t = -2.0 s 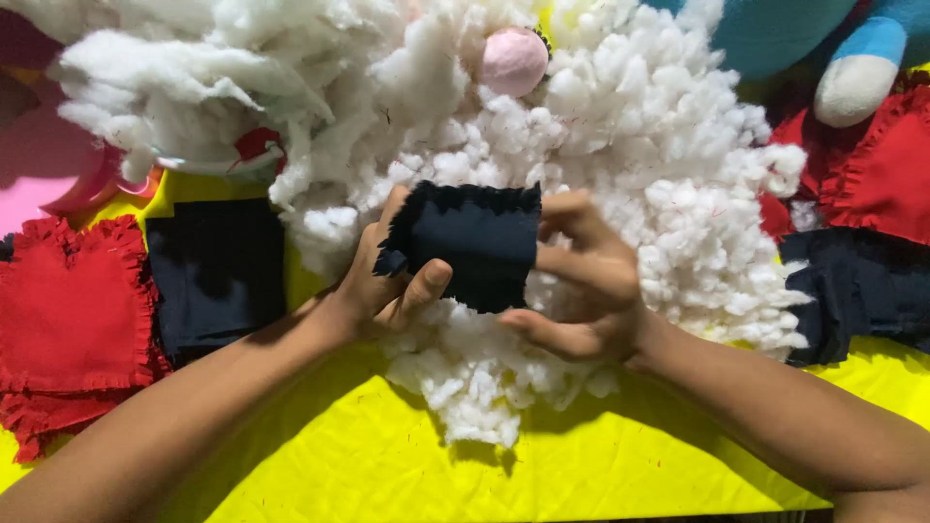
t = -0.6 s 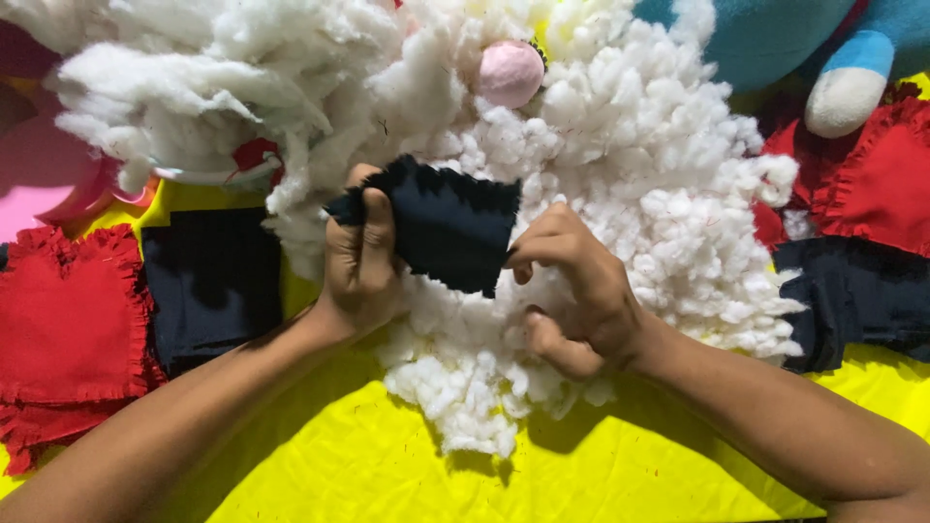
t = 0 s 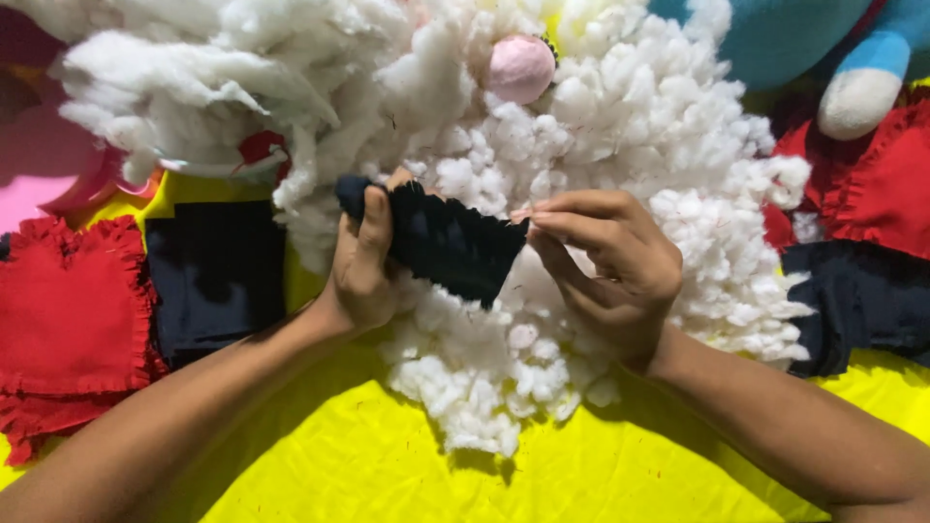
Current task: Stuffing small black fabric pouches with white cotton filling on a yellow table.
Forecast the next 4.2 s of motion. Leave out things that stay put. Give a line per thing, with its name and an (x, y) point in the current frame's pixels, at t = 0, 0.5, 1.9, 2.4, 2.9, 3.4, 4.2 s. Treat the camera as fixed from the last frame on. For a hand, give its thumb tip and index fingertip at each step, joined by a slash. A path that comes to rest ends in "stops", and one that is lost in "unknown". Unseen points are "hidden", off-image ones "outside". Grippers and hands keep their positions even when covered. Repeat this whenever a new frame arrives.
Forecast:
black fabric pouch with frayed edges: (448, 244) (451, 256) (478, 243) (471, 232) (462, 233) (462, 225) (463, 239)
small white cotton tuft: (520, 216) (499, 217) hidden hidden hidden hidden hidden
left hand: (373, 183)/(420, 234) (393, 181)/(487, 210) (464, 225)/(410, 253) (453, 208)/(400, 245) (447, 200)/(401, 242) (452, 200)/(384, 253) (434, 186)/(462, 201)
right hand: (533, 220)/(538, 217) (526, 239)/(529, 221) (510, 261)/(511, 250) (532, 291)/(545, 270) (501, 317)/(503, 206) (489, 334)/(454, 255) (510, 267)/(533, 218)

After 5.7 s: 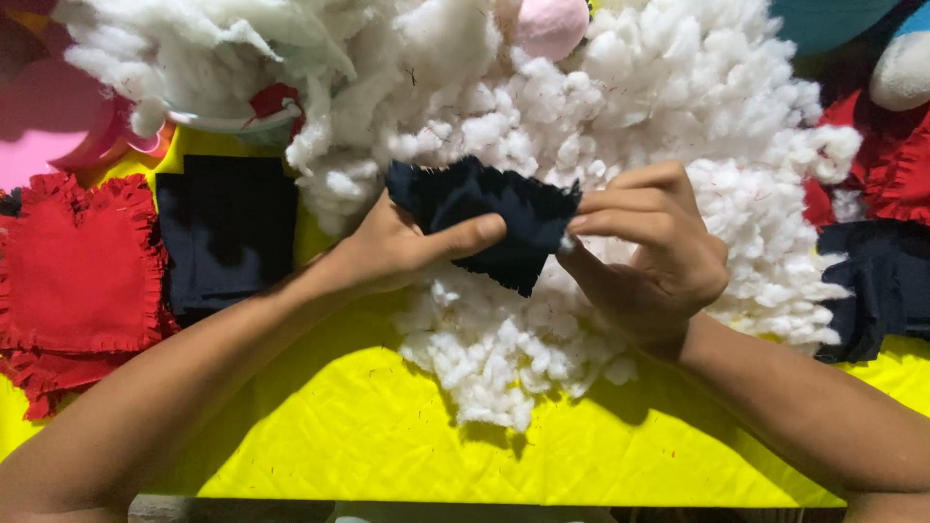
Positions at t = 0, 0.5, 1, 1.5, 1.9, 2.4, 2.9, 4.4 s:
black fabric pouch with frayed edges: (491, 218) (495, 239) (517, 255) (526, 246) (506, 199) (496, 177) (475, 119) (487, 166)
left hand: (503, 222)/(447, 237) (523, 274)/(511, 258) (525, 280)/(549, 247) (522, 241)/(485, 249) (486, 184)/(436, 210) (475, 170)/(418, 220) (460, 169)/(430, 125) (494, 176)/(489, 144)
right hand: (552, 226)/(577, 226) (540, 243)/(601, 189) (530, 273)/(549, 238) (525, 262)/(543, 211) (543, 269)/(573, 216) (526, 231)/(545, 194) (580, 218)/(584, 210) (581, 221)/(610, 224)

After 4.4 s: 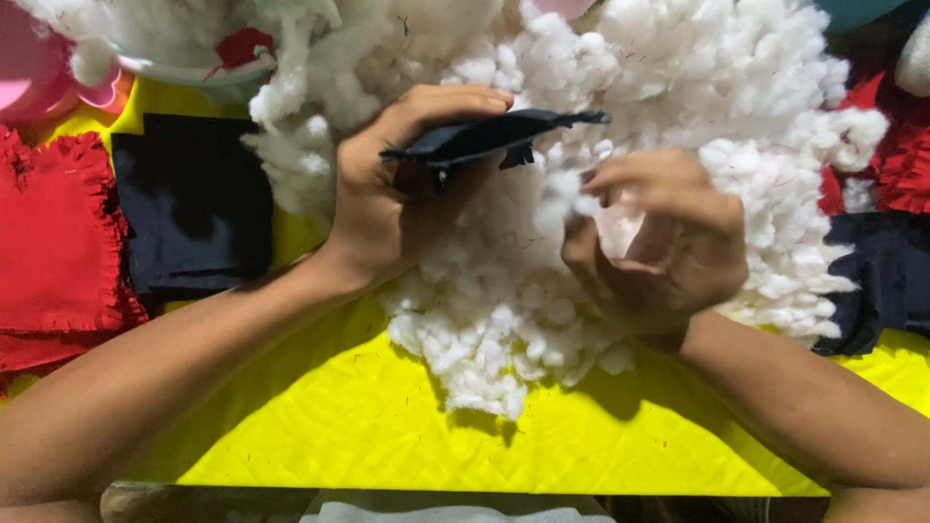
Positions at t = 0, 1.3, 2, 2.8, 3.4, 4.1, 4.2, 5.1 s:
black fabric pouch with frayed edges: (491, 137) (494, 215) (482, 211) (480, 188) (524, 234) (504, 253) (513, 255) (514, 268)
small white cotton tuft: (570, 200) (589, 172) (582, 197) (661, 189) (603, 253) (533, 261) hidden hidden
small white cotton tuft: hidden hidden hidden hidden (558, 189) (562, 199) (567, 208) (563, 231)
left hand: (498, 148)/(495, 111) (476, 217)/(520, 199) (460, 202)/(514, 192) (467, 184)/(466, 178) (533, 266)/(519, 208) (493, 301)/(533, 215) (481, 294)/(530, 221) (492, 300)/(521, 210)
right hand: (591, 203)/(625, 207) (584, 210)/(610, 165) (584, 195)/(579, 178) (687, 191)/(689, 193) (602, 259)/(625, 277) (524, 285)/(547, 256) (520, 281)/(536, 255) (463, 295)/(536, 249)

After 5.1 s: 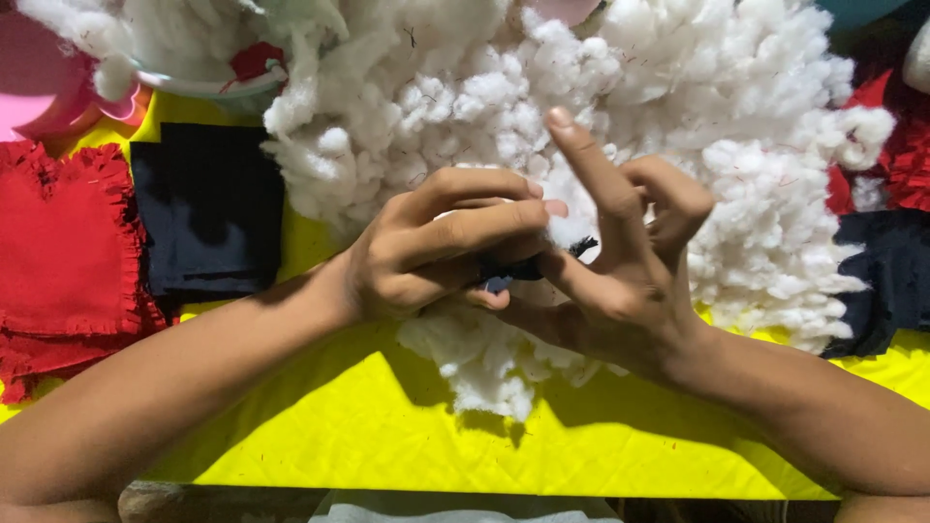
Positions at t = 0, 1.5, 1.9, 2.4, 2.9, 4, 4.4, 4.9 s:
black fabric pouch with frayed edges: (520, 264) (538, 263) (522, 265) (527, 231) (545, 261) (537, 220) (537, 210) (525, 209)
small white cotton tuft: (568, 227) (572, 219) (576, 218) (568, 168) (603, 213) hidden hidden hidden
left hand: (499, 296)/(526, 206) (507, 301)/(535, 215) (516, 285)/(533, 207) (494, 258)/(520, 169) (510, 286)/(547, 190) (529, 256)/(512, 170) (519, 222)/(514, 173) (509, 224)/(504, 175)
right hand: (470, 292)/(542, 246) (496, 287)/(560, 268) (500, 263)/(560, 253) (555, 288)/(571, 226) (596, 211)/(618, 208) (557, 229)/(659, 216) (533, 239)/(562, 210) (506, 255)/(525, 209)

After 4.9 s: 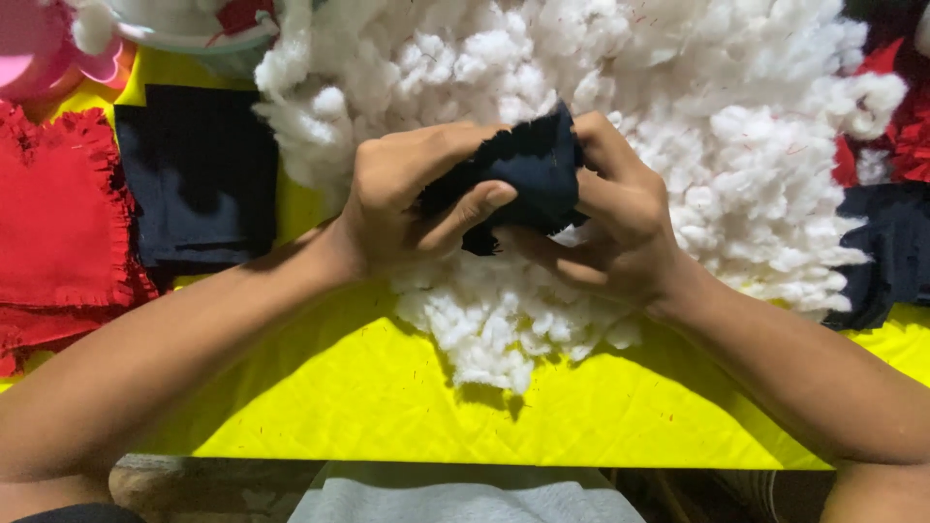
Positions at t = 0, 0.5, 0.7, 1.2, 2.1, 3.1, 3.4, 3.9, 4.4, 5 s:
black fabric pouch with frayed edges: (523, 177) (537, 194) (531, 188) (512, 139) (517, 165) (532, 191) (533, 179) (531, 169) (526, 140) (513, 74)
left hand: (506, 191)/(502, 141) (508, 195)/(524, 159) (500, 185)/(511, 158) (494, 128)/(494, 128) (522, 214)/(525, 206) (513, 213)/(539, 189) (503, 190)/(536, 171) (494, 172)/(514, 180) (521, 186)/(524, 150) (487, 135)/(519, 111)
right hand: (503, 226)/(522, 179) (521, 208)/(532, 217) (515, 218)/(553, 211) (613, 123)/(635, 86) (579, 186)/(619, 182) (518, 250)/(569, 143) (554, 228)/(633, 132) (644, 111)/(660, 74) (599, 88)/(628, 74) (640, 124)/(673, 137)

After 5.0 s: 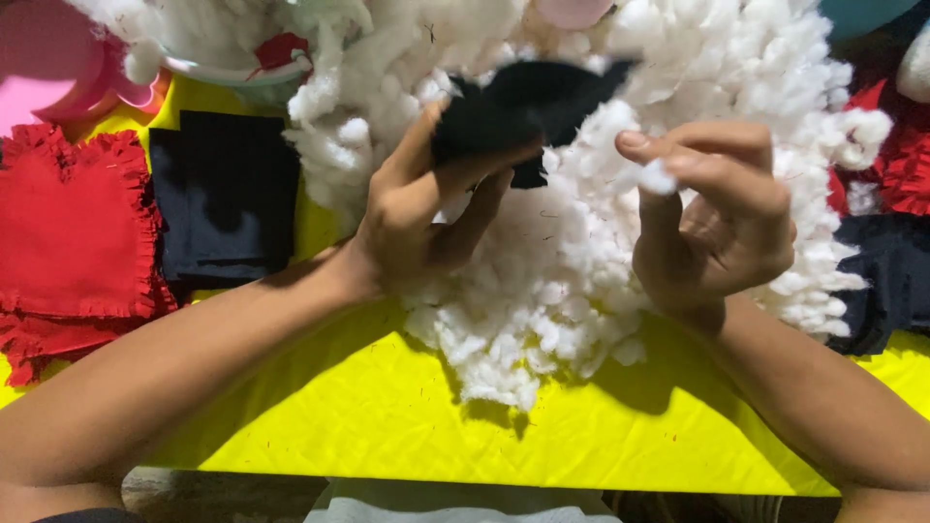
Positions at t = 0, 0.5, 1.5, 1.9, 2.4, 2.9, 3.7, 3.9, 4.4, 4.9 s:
black fabric pouch with frayed edges: (523, 110) (552, 206) (535, 218) (544, 212) (539, 221) (545, 225) (552, 213) (551, 200) (538, 199) (542, 198)
left hand: (497, 164)/(528, 143) (523, 247)/(493, 231) (533, 246)/(501, 227) (532, 248)/(499, 226) (521, 257)/(499, 239) (521, 271)/(499, 240) (528, 243)/(522, 225) (530, 237)/(518, 212) (509, 229)/(489, 224) (517, 232)/(503, 216)
right hand: (640, 157)/(670, 170) (544, 243)/(576, 246) (556, 270)/(565, 250) (545, 302)/(570, 248) (515, 298)/(564, 244) (552, 303)/(600, 252) (551, 275)/(604, 220) (516, 254)/(582, 204) (528, 211)/(558, 228) (581, 212)/(589, 210)

